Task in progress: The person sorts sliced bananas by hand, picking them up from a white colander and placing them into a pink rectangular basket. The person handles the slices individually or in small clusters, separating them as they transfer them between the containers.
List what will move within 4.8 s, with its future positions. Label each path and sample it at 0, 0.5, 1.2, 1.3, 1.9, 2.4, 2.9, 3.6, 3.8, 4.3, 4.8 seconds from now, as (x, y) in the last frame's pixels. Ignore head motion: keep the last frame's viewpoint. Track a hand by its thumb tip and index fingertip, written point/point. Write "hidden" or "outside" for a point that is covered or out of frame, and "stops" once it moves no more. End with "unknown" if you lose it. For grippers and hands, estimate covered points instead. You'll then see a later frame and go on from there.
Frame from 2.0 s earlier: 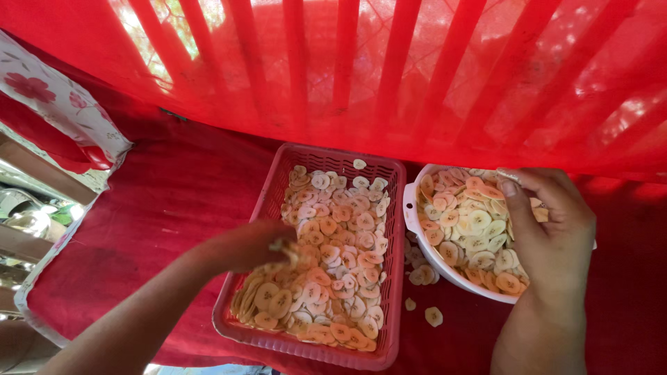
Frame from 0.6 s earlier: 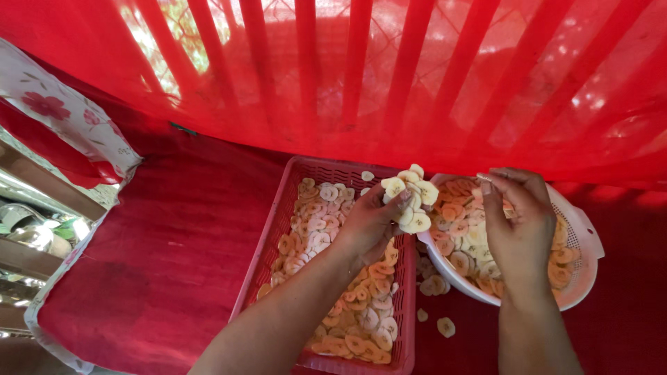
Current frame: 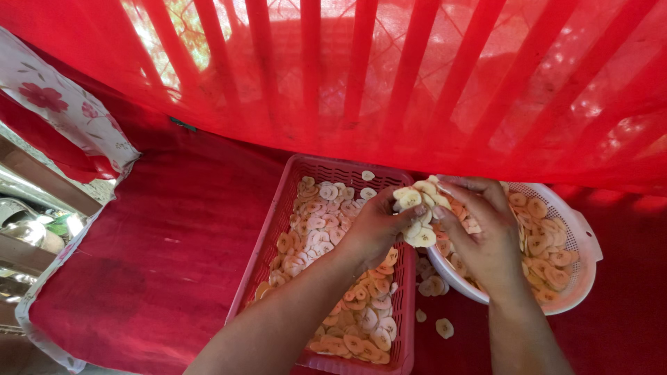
bunch of banana slices: (421, 208) (418, 222) (400, 190) (397, 189) (396, 187) (401, 185) (402, 190) (406, 189) (403, 188) (409, 189) (400, 184)
left hand: (419, 207)/(422, 198) (427, 219)/(426, 210) (399, 189)/(398, 180) (397, 187)/(394, 179) (394, 185)/(394, 175) (391, 192)/(398, 182) (388, 188)/(401, 177) (395, 192)/(405, 181) (392, 189)/(405, 177) (412, 197)/(412, 183) (403, 194)/(401, 180)
right hand: (438, 213)/(442, 187) (426, 212)/(429, 195) (482, 196)/(489, 184) (472, 205)/(471, 191) (483, 196)/(490, 191) (405, 220)/(411, 200) (468, 197)/(471, 191) (417, 217)/(424, 198) (422, 217)/(425, 204) (447, 204)/(448, 194) (484, 194)/(485, 191)

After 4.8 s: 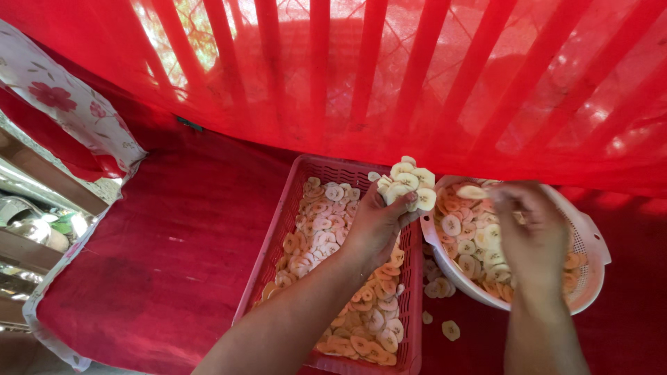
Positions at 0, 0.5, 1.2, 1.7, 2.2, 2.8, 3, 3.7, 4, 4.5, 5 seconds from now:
bunch of banana slices: (407, 184) (416, 189) (428, 193) (421, 191) (423, 187) (420, 188) (418, 187) (430, 191) (425, 199) (430, 201) (418, 197)
left hand: (411, 194)/(408, 180) (411, 199)/(413, 182) (404, 193)/(430, 192) (403, 190)/(423, 180) (408, 199)/(420, 188) (403, 193)/(419, 180) (403, 194)/(416, 179) (419, 202)/(428, 186) (423, 208)/(430, 196) (421, 204)/(431, 193) (417, 198)/(422, 192)
right hand: (492, 195)/(493, 192) (465, 207)/(464, 194) (432, 219)/(424, 200) (493, 192)/(498, 177) (430, 217)/(428, 201) (504, 199)/(500, 175) (465, 207)/(471, 184) (463, 202)/(474, 189) (442, 202)/(445, 190) (470, 202)/(476, 187) (508, 188)/(509, 179)

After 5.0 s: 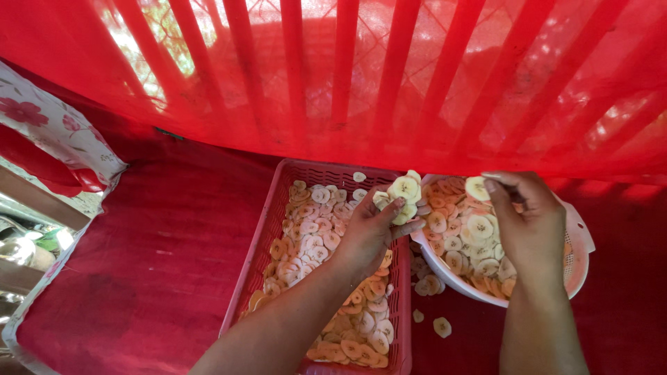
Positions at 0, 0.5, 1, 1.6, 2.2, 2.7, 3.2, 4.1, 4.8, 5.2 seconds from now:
bunch of banana slices: (401, 197) (405, 201) (409, 205) (417, 209) (420, 210) (420, 208) (426, 220) (408, 214) (402, 202) (404, 205)
left hand: (399, 198)/(405, 191) (402, 203)/(407, 196) (408, 207)/(414, 198) (416, 217)/(424, 202) (417, 216)/(428, 203) (413, 209)/(424, 203) (422, 221)/(431, 213) (402, 202)/(419, 204) (388, 195)/(407, 190) (392, 197)/(409, 195)
right hand: (488, 184)/(489, 175) (553, 170)/(554, 167) (539, 185)/(537, 171) (441, 203)/(440, 185) (435, 207)/(433, 190) (454, 204)/(448, 188) (449, 206)/(443, 192) (479, 199)/(475, 185) (426, 226)/(423, 208) (443, 217)/(435, 191)

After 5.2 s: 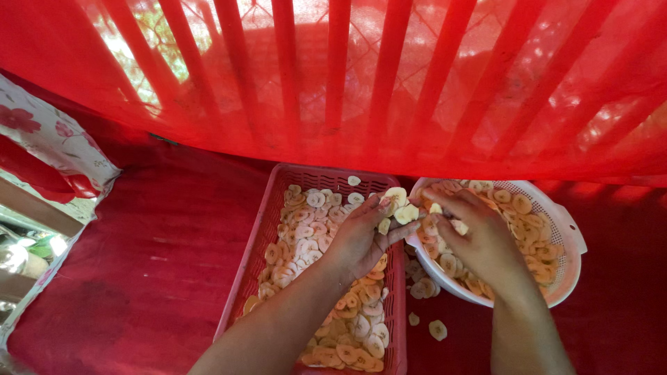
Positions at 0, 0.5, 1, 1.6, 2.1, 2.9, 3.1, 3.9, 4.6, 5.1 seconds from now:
bunch of banana slices: (397, 207) (396, 205) (395, 203) (397, 205) (412, 221) (416, 228) (411, 229) (404, 209) (415, 218) (422, 228)
left hand: (385, 200)/(402, 197) (400, 212)/(402, 198) (387, 206)/(399, 191) (396, 213)/(401, 192) (407, 223)/(421, 213) (418, 230)/(426, 222) (417, 234)/(425, 221) (394, 208)/(412, 202) (410, 221)/(418, 209) (415, 228)/(425, 213)
right hand: (435, 220)/(427, 194) (430, 221)/(436, 199) (493, 197)/(505, 181) (446, 220)/(446, 206) (438, 217)/(438, 193) (442, 219)/(444, 199) (414, 229)/(411, 217) (479, 202)/(479, 192) (438, 220)/(431, 202) (428, 229)/(421, 209)

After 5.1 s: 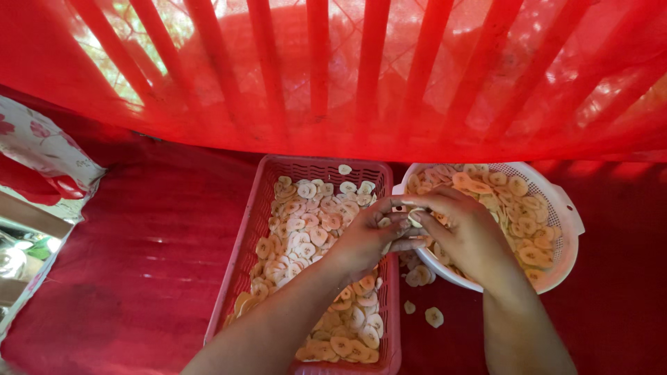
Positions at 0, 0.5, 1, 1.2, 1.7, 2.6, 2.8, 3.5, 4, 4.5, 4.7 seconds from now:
bunch of banana slices: (414, 218) (377, 216) (376, 213) (380, 216) (389, 208) hidden hidden hidden hidden hidden hidden
bunch of banana slices: hidden hidden hidden hidden hidden hidden hidden (324, 310) (340, 188) (395, 201) (396, 204)
left hand: (405, 218)/(416, 202) (373, 188)/(401, 181) (371, 187)/(398, 180) (380, 189)/(401, 179) (380, 190)/(409, 174) (334, 264)/(324, 248) (324, 308)/(308, 279) (315, 344)/(331, 293) (345, 179)/(350, 174) (391, 195)/(402, 182) (394, 201)/(402, 185)
right hand: (419, 220)/(410, 199) (392, 247)/(382, 230) (456, 205)/(459, 199) (443, 207)/(442, 192) (395, 217)/(393, 195) (533, 171)/(537, 157) (532, 170)/(538, 158) (525, 175)/(530, 155) (450, 189)/(446, 174) (406, 199)/(406, 176) (413, 198)/(409, 177)

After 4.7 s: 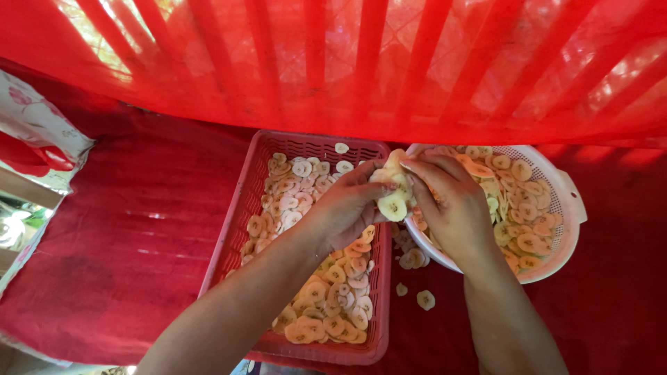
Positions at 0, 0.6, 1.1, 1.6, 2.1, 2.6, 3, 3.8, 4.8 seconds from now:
bunch of banana slices: (393, 186) (381, 187) (384, 194) (385, 197) (374, 176) (375, 170) (382, 174) (386, 178) (388, 187)
left hand: (390, 184)/(400, 166) (378, 178)/(386, 167) (379, 188)/(385, 174) (382, 191)/(394, 176) (361, 172)/(377, 158) (364, 176)/(376, 154) (371, 191)/(384, 158) (373, 192)/(387, 163) (380, 199)/(392, 168)
right hand: (410, 181)/(407, 159) (401, 187)/(394, 166) (440, 166)/(438, 151) (404, 201)/(392, 182) (413, 204)/(409, 179) (451, 172)/(445, 152) (474, 167)/(467, 147) (462, 172)/(452, 152) (452, 163)/(445, 150)

